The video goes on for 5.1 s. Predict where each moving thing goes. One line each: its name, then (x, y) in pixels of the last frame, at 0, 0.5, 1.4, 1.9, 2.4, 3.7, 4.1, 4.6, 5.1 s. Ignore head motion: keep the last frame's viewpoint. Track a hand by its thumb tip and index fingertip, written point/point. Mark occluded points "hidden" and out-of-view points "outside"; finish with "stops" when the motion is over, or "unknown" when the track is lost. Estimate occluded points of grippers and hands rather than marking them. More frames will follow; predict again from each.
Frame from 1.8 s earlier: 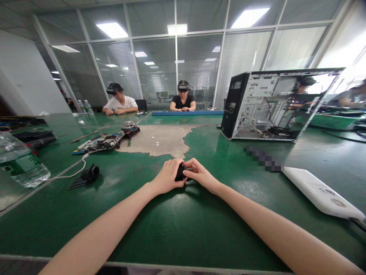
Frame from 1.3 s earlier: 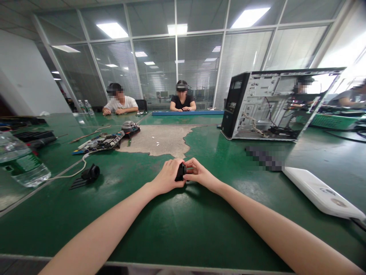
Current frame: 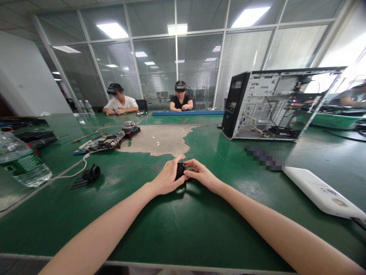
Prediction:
left hand: (185, 176)/(184, 157) (185, 179)/(186, 161) stops

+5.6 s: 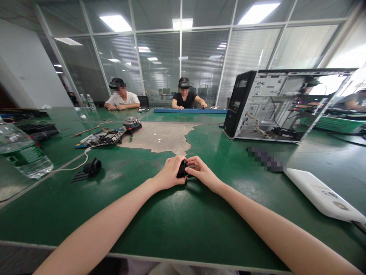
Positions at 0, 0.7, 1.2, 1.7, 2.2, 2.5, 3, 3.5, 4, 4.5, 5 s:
left hand: (186, 178)/(188, 161) (186, 178)/(188, 161) (185, 178)/(188, 161) (185, 178)/(188, 162) (185, 178)/(187, 162) (184, 179)/(187, 162) (184, 177)/(187, 160) (186, 181)/(187, 161) (187, 178)/(187, 156) (188, 178)/(186, 159) (182, 166)/(186, 158)

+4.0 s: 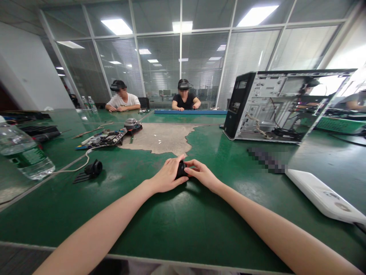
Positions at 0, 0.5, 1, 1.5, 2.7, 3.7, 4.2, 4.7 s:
left hand: (188, 179)/(187, 157) (188, 180)/(187, 160) (183, 167)/(186, 160) (183, 164)/(185, 162) (189, 183)/(183, 159) (185, 181)/(186, 161) stops

